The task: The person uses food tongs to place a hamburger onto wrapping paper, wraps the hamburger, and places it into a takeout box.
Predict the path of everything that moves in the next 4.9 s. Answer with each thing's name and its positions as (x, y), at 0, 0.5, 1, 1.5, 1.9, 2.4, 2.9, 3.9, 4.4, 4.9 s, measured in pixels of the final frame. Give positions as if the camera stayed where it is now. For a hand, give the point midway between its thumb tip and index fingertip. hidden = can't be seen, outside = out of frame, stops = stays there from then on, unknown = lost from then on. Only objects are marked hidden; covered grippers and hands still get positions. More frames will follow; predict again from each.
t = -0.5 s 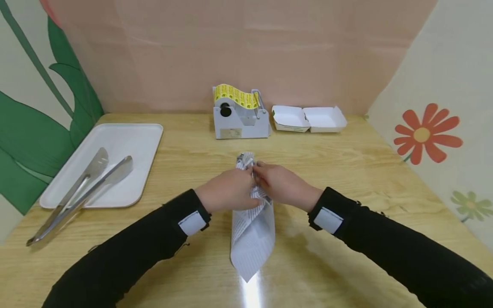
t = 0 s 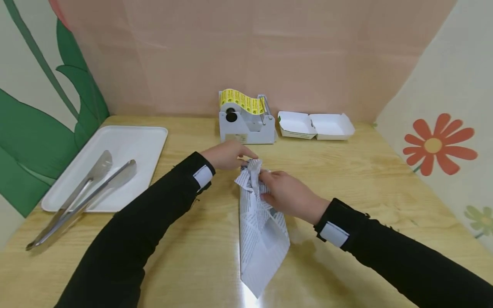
left hand: (264, 161) (260, 165) (254, 163) (257, 168) (252, 166) (261, 177) (266, 185) (250, 166) (245, 165) (243, 167)

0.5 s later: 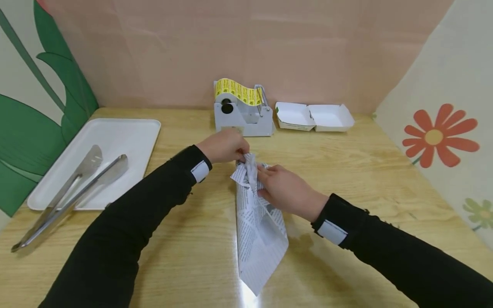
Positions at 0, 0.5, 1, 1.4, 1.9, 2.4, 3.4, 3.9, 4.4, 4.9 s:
left hand: (257, 160) (251, 158) (254, 163) (249, 161) (259, 172) (263, 180) (247, 161) (242, 160) (240, 162) (243, 159)

